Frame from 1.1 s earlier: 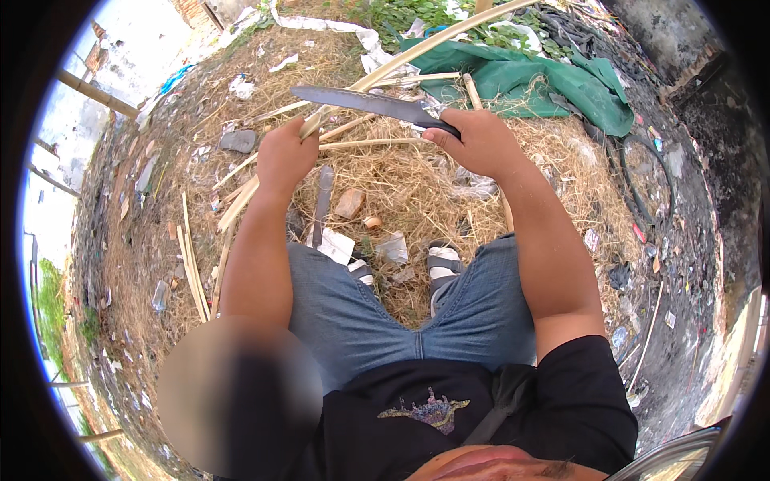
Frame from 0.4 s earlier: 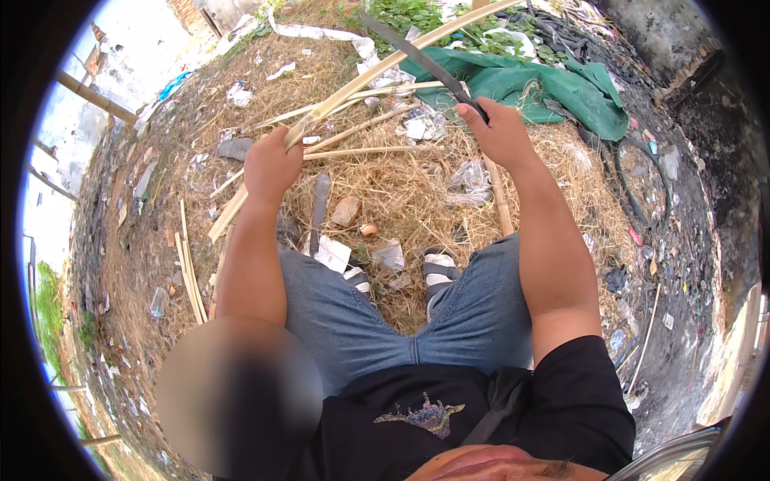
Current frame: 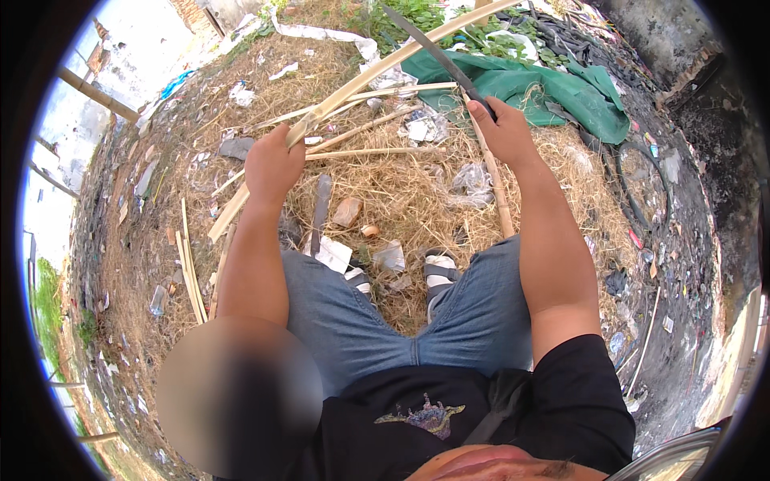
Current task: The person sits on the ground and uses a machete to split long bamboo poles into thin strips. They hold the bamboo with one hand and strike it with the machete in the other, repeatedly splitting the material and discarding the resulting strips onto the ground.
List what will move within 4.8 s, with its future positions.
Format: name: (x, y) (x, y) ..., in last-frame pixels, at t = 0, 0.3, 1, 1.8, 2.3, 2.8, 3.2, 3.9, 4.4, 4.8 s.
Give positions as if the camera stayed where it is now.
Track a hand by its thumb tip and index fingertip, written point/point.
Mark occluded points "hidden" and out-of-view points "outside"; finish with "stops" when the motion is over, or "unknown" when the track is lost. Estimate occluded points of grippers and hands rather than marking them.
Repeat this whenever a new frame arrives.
machete with black handle: (442, 59) (374, 117) (421, 66) (494, 60) (460, 59) (430, 68) (471, 58) (399, 89) (418, 77) (387, 90)
long pale bamboo strip: (354, 85) (356, 92) (359, 91) (375, 103) (369, 92) (369, 92) (368, 94) (372, 95) (372, 109) (366, 94)
left hand: (300, 137)/(289, 140) (302, 141)/(293, 143) (304, 140)/(293, 147) (309, 147)/(298, 151) (304, 143)/(294, 147) (304, 145)/(293, 150) (300, 142)/(290, 146) (319, 141)/(310, 147) (312, 151)/(303, 154) (311, 144)/(302, 149)
right hand: (461, 106)/(471, 118) (421, 142)/(442, 142) (451, 110)/(463, 123) (492, 93)/(492, 108) (477, 99)/(482, 112) (454, 112)/(469, 123) (483, 99)/(487, 112) (435, 124)/(453, 131) (444, 114)/(458, 125) (420, 131)/(435, 132)

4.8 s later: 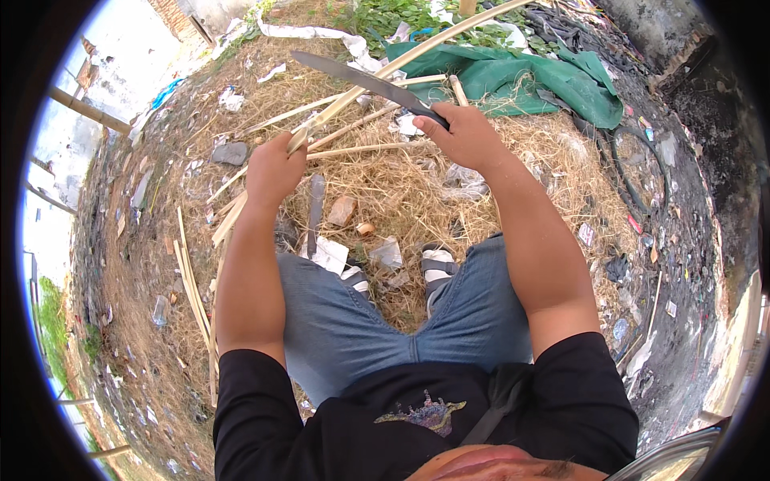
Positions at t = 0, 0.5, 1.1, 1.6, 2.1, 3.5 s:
machete with black handle: (377, 85) (394, 71) (418, 81) (372, 84) (361, 103) (448, 58)
long pale bamboo strip: (356, 91) (362, 95) (368, 105) (353, 94) (355, 92) (361, 96)
right hand: (412, 126)/(428, 126) (436, 108)/(453, 115) (449, 103)/(458, 114) (416, 122)/(438, 122) (410, 127)/(431, 122) (468, 97)/(480, 110)

